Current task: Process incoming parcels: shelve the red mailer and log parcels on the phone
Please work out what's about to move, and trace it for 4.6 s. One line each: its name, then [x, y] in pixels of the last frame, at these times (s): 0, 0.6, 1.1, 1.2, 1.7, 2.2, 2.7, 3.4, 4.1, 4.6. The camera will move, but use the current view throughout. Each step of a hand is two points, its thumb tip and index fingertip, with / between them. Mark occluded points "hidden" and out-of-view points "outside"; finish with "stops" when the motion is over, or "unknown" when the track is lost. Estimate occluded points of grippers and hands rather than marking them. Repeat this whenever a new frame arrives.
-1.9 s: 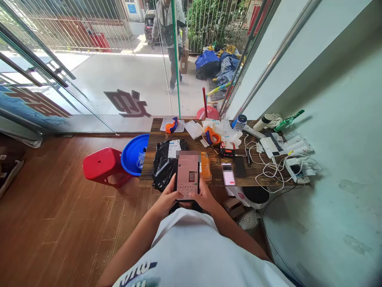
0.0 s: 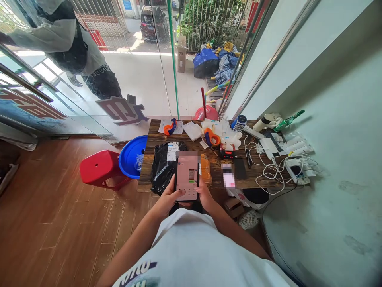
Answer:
black-cased smartphone: [187, 178] [179, 178] [166, 176] [164, 173] [164, 156] [167, 155] [166, 155] [170, 163] [181, 177] [183, 180]
left hand: [185, 190]/[180, 170] [175, 190]/[173, 173] [163, 185]/[161, 177] [162, 180]/[160, 174] [161, 163]/[161, 157] [163, 162]/[163, 155] [162, 162]/[162, 154] [163, 171]/[165, 159] [174, 194]/[171, 170] [178, 198]/[171, 171]
right hand: [194, 187]/[188, 174] [187, 170]/[183, 158] [173, 175]/[171, 170] [169, 174]/[168, 168] [165, 161]/[168, 153] [166, 162]/[170, 152] [168, 163]/[170, 151] [176, 175]/[175, 158] [186, 190]/[184, 171] [184, 194]/[186, 174]

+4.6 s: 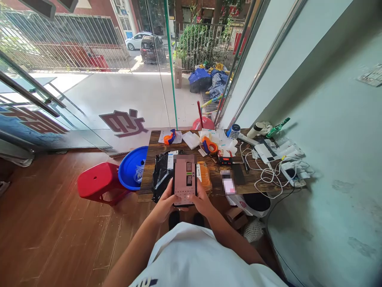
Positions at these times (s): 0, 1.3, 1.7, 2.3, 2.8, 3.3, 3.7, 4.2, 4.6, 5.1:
left hand: [182, 198]/[173, 175] [181, 200]/[174, 175] [176, 193]/[174, 175] [176, 196]/[175, 175] [177, 198]/[177, 176] [176, 194]/[176, 176] [177, 194]/[177, 175] [176, 193]/[175, 176] [173, 195]/[177, 175] [175, 197]/[176, 176]
right hand: [187, 194]/[188, 175] [187, 197]/[187, 178] [191, 190]/[188, 176] [195, 190]/[192, 167] [188, 185]/[189, 162] [201, 187]/[199, 164] [200, 179]/[196, 160] [195, 180]/[198, 165] [197, 179]/[190, 174] [197, 181]/[191, 177]

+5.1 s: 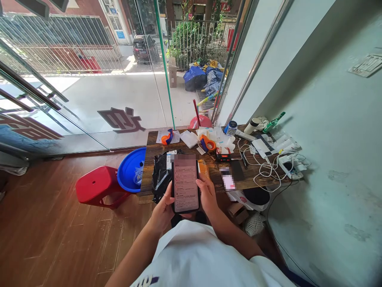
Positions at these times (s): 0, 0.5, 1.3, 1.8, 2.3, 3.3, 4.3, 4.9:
black-cased smartphone: [186, 184] [186, 186] [186, 189] [180, 193] [169, 197] [201, 262] outside outside
left hand: [175, 197]/[175, 176] [176, 199]/[175, 177] [176, 202]/[174, 179] [170, 206]/[169, 183] [157, 209]/[162, 191] [197, 283]/[190, 250] outside outside
right hand: [197, 180]/[190, 176] [197, 181]/[189, 177] [195, 182]/[189, 179] [188, 186]/[183, 184] [178, 195]/[172, 189] [209, 256]/[202, 252] outside outside

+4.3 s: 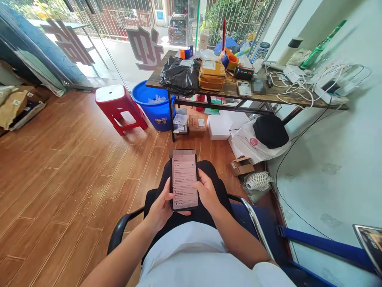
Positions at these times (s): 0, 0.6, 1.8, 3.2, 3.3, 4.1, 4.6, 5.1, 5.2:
black-cased smartphone: [184, 181] [186, 184] [189, 186] stops
left hand: [176, 193]/[174, 172] [180, 194]/[183, 180] [181, 195]/[185, 182] stops
right hand: [192, 183]/[187, 171] [194, 187]/[189, 177] [192, 199]/[191, 180] [199, 183]/[192, 181] [198, 184]/[192, 181] [195, 188]/[193, 185] [198, 183]/[192, 182] stops

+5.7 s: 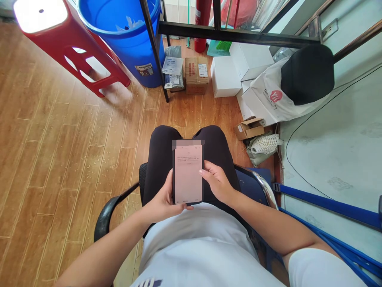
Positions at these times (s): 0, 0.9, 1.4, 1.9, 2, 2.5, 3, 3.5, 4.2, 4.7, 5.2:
left hand: [188, 203]/[182, 165] [177, 193]/[180, 166] [177, 192]/[181, 167] [179, 197]/[184, 167] [179, 197]/[185, 168] [179, 194]/[185, 166] stops
right hand: [199, 169]/[190, 165] [195, 179]/[189, 174] [196, 179]/[192, 161] [206, 178]/[201, 153] [207, 175]/[204, 150] [213, 171]/[210, 156] [201, 184]/[199, 168] [206, 179]/[204, 164] [201, 194]/[195, 179] [205, 183]/[203, 165] [209, 182]/[205, 170]

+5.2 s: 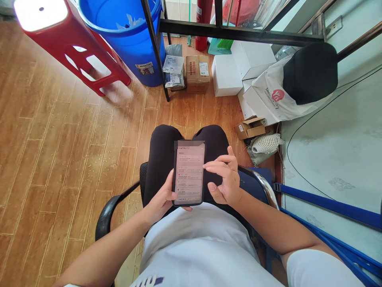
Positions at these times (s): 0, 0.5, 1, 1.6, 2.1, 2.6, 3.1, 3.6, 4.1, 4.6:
right hand: [210, 182]/[206, 171] [201, 168]/[195, 167] [198, 174]/[193, 168] [195, 178]/[193, 165] [198, 174]/[193, 166] [194, 177]/[192, 164] [198, 175]/[192, 165] [195, 177]/[192, 165] [197, 176]/[193, 166] [192, 182]/[192, 165]

